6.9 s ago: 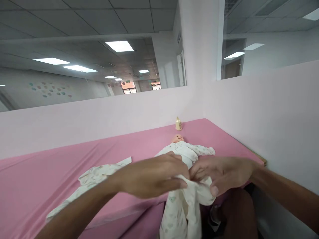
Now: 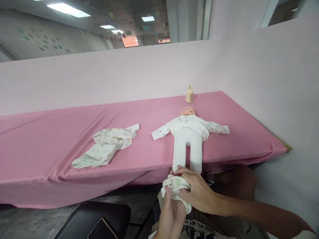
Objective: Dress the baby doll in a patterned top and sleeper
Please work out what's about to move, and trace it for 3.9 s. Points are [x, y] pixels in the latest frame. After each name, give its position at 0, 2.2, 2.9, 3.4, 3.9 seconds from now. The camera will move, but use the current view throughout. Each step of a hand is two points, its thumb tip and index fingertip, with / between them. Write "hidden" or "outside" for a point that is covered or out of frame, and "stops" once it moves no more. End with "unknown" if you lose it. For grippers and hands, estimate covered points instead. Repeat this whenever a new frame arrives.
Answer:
white patterned baby pants: [175, 189] [184, 167] [183, 159] [184, 162] [184, 158]
left hand: [167, 184]/[178, 173] [178, 146]/[179, 142] [175, 133]/[175, 134] [173, 136]/[172, 135] [174, 136]/[169, 132]

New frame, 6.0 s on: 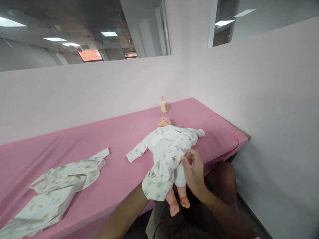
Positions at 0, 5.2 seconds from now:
white patterned baby pants: [168, 166] [172, 186]
right hand: [182, 158]/[183, 154] [185, 175]/[180, 174]

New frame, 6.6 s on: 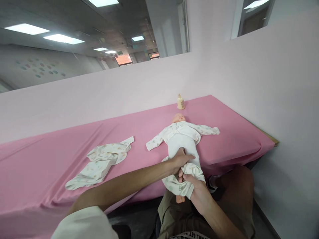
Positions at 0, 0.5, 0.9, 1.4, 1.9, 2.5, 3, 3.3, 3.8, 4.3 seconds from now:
white patterned baby pants: [183, 181] [186, 181] [197, 186] [210, 186] [210, 178] [210, 175] [204, 170] [205, 169] [203, 166] [202, 162]
left hand: [196, 157]/[188, 153] [201, 159]/[196, 160] [200, 150]/[195, 146] [206, 155]/[186, 141] [210, 160]/[193, 144] [211, 191]/[210, 163] [210, 185]/[213, 167] [209, 175]/[208, 167] [203, 167]/[204, 164] [197, 165]/[202, 156]
right hand: [183, 174]/[181, 176] [181, 181]/[180, 184] unknown

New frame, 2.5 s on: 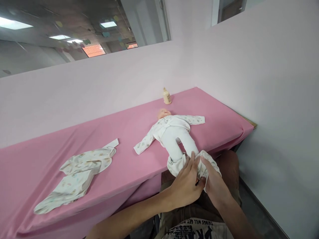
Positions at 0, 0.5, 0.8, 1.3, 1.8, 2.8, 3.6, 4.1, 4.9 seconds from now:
white patterned baby pants: [200, 166] [195, 162] [196, 160] [194, 158] [193, 154] [191, 160] [186, 156] [186, 156] [182, 156]
left hand: [203, 181]/[200, 154] [202, 175]/[203, 157] [200, 166]/[199, 158] [194, 159]/[194, 156] [188, 158]/[192, 149] [184, 163]/[185, 157] [171, 155]/[172, 150] [165, 157]/[168, 154] [159, 153]/[161, 150]
right hand: [201, 157]/[197, 153] [203, 157]/[198, 153] [202, 161]/[198, 158] [201, 164]/[198, 163] [203, 165]/[198, 161] [207, 152]/[202, 146] [187, 132]/[188, 134] [192, 141]/[193, 143] [192, 141]/[194, 143]

